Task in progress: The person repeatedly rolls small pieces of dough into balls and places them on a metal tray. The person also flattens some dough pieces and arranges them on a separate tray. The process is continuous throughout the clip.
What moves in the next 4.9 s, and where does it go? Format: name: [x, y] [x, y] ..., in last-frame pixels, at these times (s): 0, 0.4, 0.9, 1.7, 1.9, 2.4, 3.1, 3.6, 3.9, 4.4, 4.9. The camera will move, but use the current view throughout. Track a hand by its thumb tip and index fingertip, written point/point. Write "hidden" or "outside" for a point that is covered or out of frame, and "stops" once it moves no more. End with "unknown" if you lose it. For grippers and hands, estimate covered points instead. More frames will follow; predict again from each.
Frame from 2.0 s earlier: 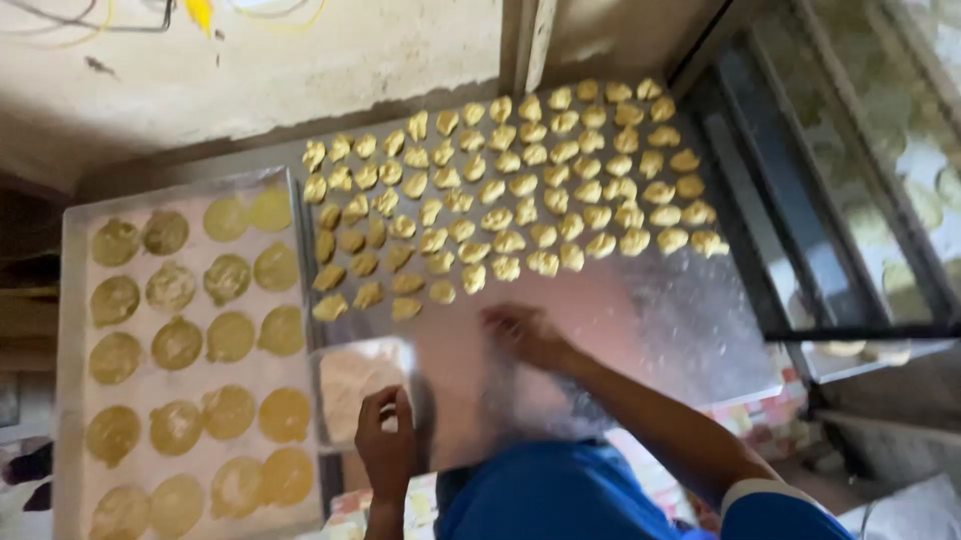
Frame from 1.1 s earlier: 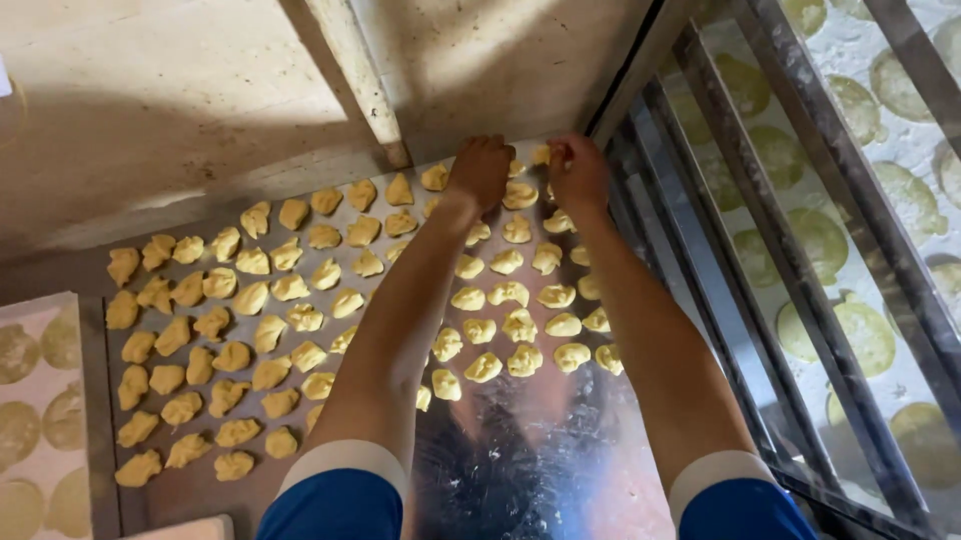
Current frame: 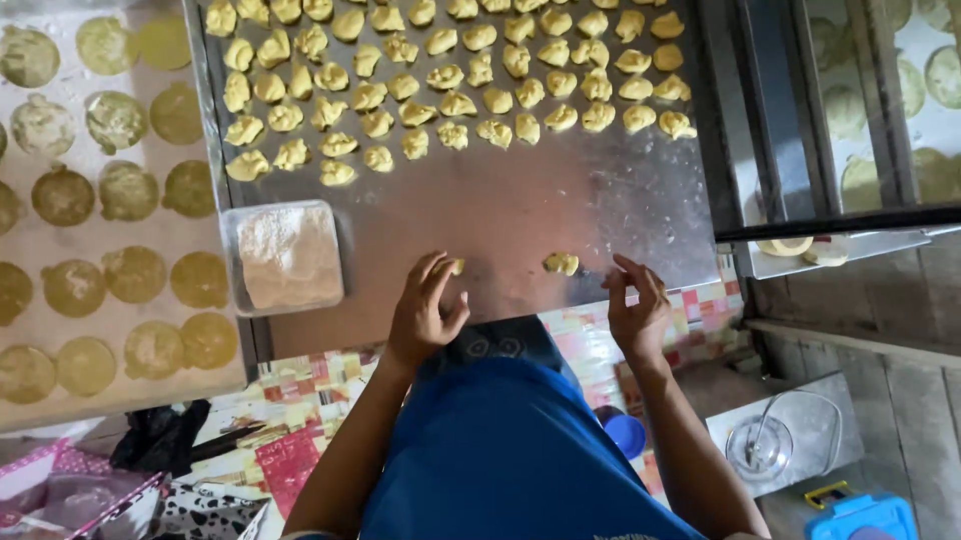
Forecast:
left hand: [464, 295]/[457, 263] [473, 271]/[462, 245] [494, 292]/[498, 258] [508, 262]/[514, 237] [467, 288]/[472, 264] [499, 269]/[511, 255] [507, 263]/[506, 249] [459, 255]/[449, 231] [465, 238]/[465, 228] [506, 268]/[502, 254] [481, 243]/[480, 225]
right hand: [614, 270]/[615, 258] [567, 266]/[569, 247] [525, 281]/[522, 243] [532, 235]/[532, 196] [561, 276]/[562, 235] [535, 242]/[537, 204] [544, 255]/[542, 218] [592, 248]/[591, 213] [585, 231]/[587, 196] [555, 261]/[539, 233] [579, 221]/[570, 191]

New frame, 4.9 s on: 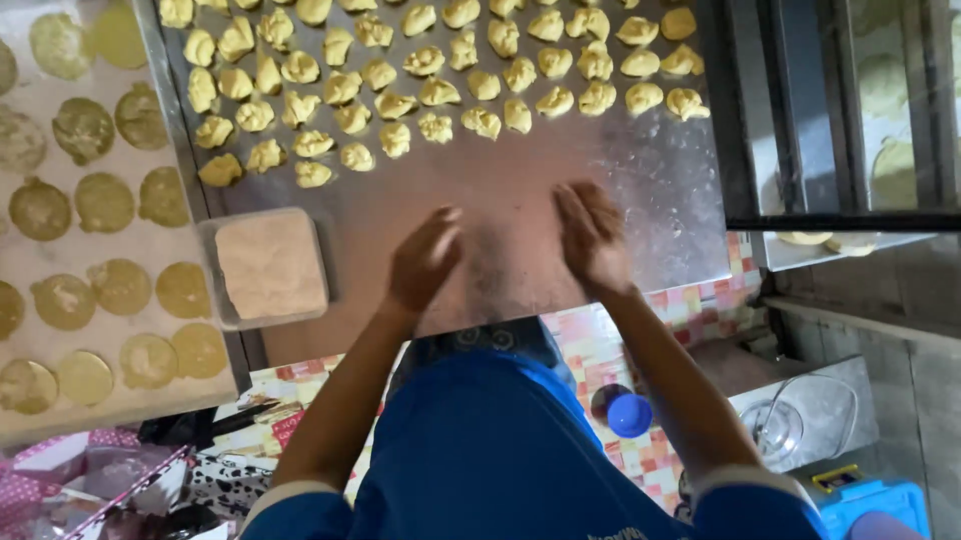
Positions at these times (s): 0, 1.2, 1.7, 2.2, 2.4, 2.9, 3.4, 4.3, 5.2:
left hand: [462, 239]/[461, 221] [485, 260]/[486, 242] [450, 236]/[446, 218] [490, 266]/[491, 246] [458, 258]/[456, 234] [501, 269]/[505, 251] [450, 249]/[448, 235] [485, 257]/[483, 236] [473, 274]/[477, 257]
right hand: [563, 219]/[554, 187] [544, 242]/[533, 216] [558, 237]/[560, 199] [538, 246]/[525, 219] [570, 255]/[562, 231] [531, 256]/[520, 221] [570, 245]/[561, 218] [550, 238]/[545, 215] [548, 274]/[537, 247]

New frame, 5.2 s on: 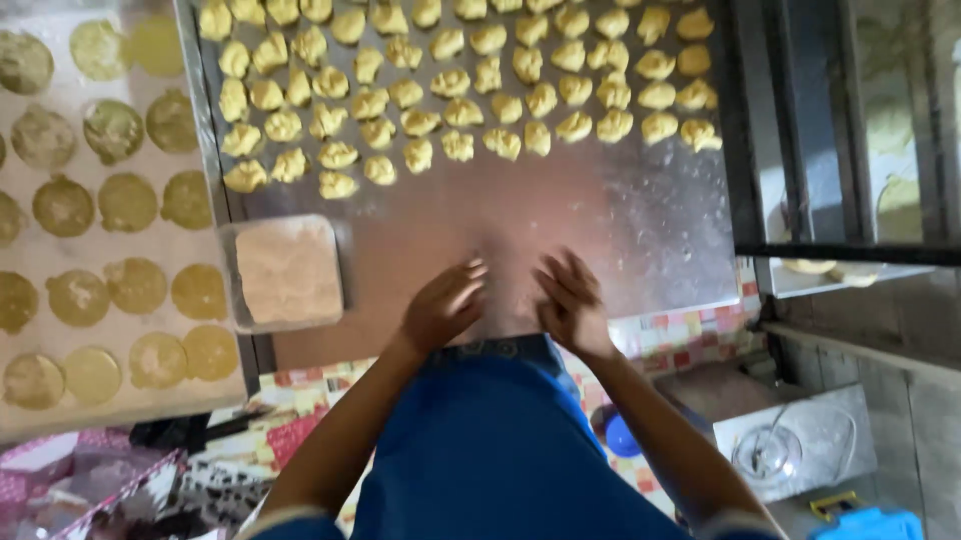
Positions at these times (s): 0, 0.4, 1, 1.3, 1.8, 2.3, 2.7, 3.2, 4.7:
left hand: [478, 290]/[483, 273] [500, 295]/[504, 273] [469, 278]/[469, 257] [469, 271]/[472, 247] [505, 291]/[501, 269] [475, 273]/[476, 255] [464, 300]/[464, 261] [416, 299]/[411, 282] [456, 305]/[452, 286]
right hand: [551, 293]/[542, 265] [539, 282]/[534, 256] [574, 278]/[564, 257] [574, 269]/[566, 244] [541, 280]/[532, 251] [572, 262]/[569, 236] [576, 293]/[571, 258] [695, 259]/[712, 250] [611, 270]/[615, 268]

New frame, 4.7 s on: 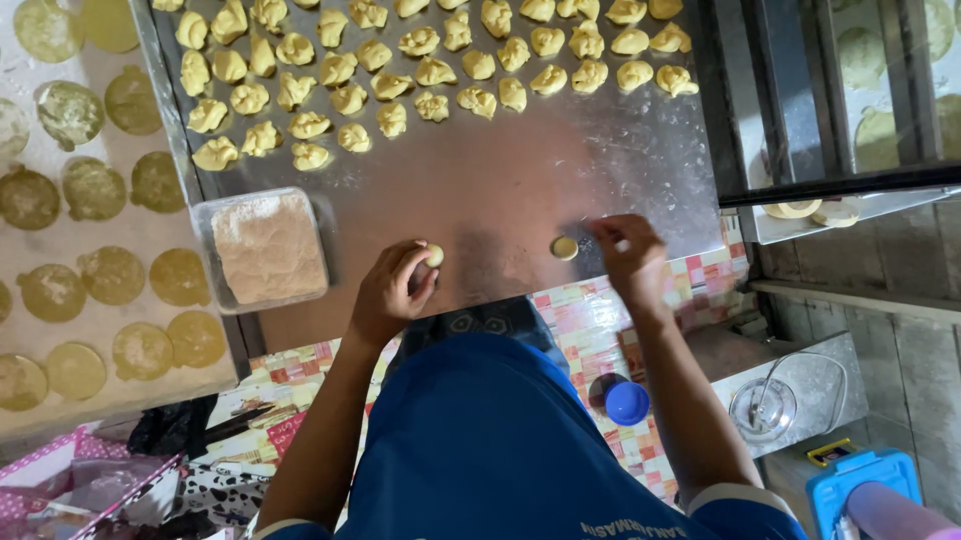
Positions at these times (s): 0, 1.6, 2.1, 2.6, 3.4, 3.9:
left hand: [436, 273]/[430, 254] [443, 239]/[443, 222] [469, 260]/[466, 242] [415, 254]/[404, 232] [456, 261]/[448, 245] [422, 249]/[415, 240]
right hand: [590, 229]/[593, 227] [535, 226]/[523, 209] [488, 247]/[475, 220] [504, 234]/[489, 205] [481, 250]/[467, 221] [513, 231]/[503, 207]

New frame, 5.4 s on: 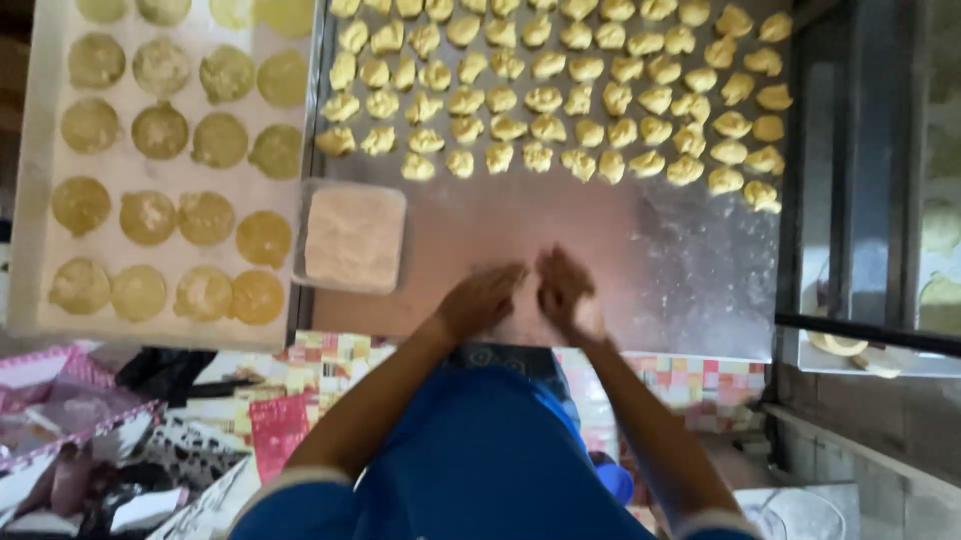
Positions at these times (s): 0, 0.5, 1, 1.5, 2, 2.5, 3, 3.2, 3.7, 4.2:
small yellow dough piece: hidden hidden hidden [579, 290] [590, 286] [578, 308] [569, 325] [572, 327] [571, 334] [571, 323]
left hand: [514, 293]/[518, 275] [491, 286]/[494, 266] [490, 291]/[492, 264] [469, 295]/[472, 287] [528, 310]/[538, 290] [566, 338]/[576, 305] [554, 345]/[562, 338] [564, 358]/[566, 334] [564, 345]/[560, 334] [565, 326]/[560, 308]
right hand: [552, 286]/[542, 263] [577, 289]/[575, 265] [554, 294]/[551, 266] [631, 330]/[639, 312] [608, 292]/[597, 277] [597, 311]/[570, 287] [587, 333]/[574, 303] [587, 338]/[582, 307] [576, 353]/[586, 332] [564, 354]/[588, 321]

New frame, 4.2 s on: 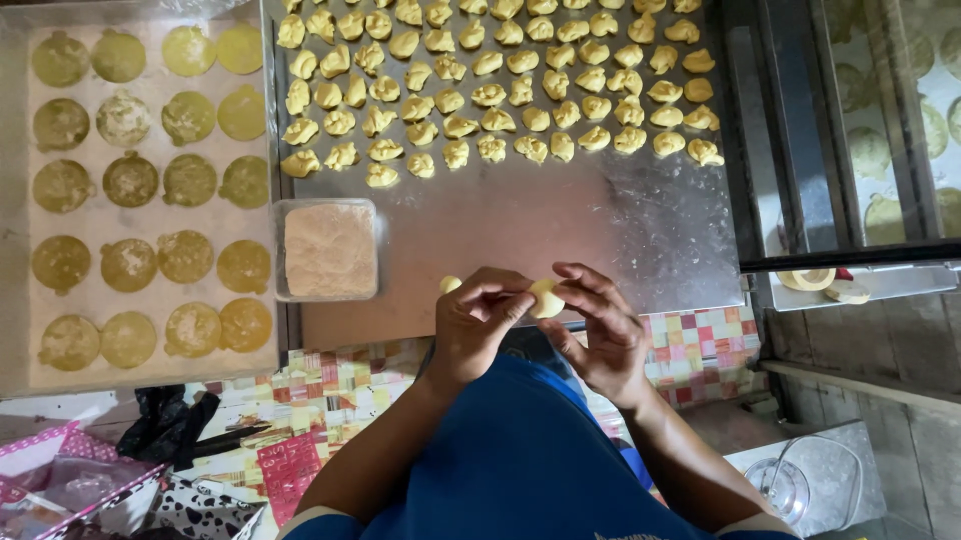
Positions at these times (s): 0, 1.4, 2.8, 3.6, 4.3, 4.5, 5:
small yellow dough piece: [545, 299] [538, 304] [529, 278] [540, 285] stops
left hand: [537, 298]/[530, 283] [523, 296]/[518, 297] [514, 278]/[504, 267] [536, 305]/[539, 289] [530, 294]/[524, 284] stops
right hand: [541, 324]/[556, 289] [531, 329]/[543, 283] [546, 310]/[546, 259] [557, 299]/[544, 266] [561, 307]/[555, 275] [557, 304]/[559, 280] [552, 313]/[561, 293]

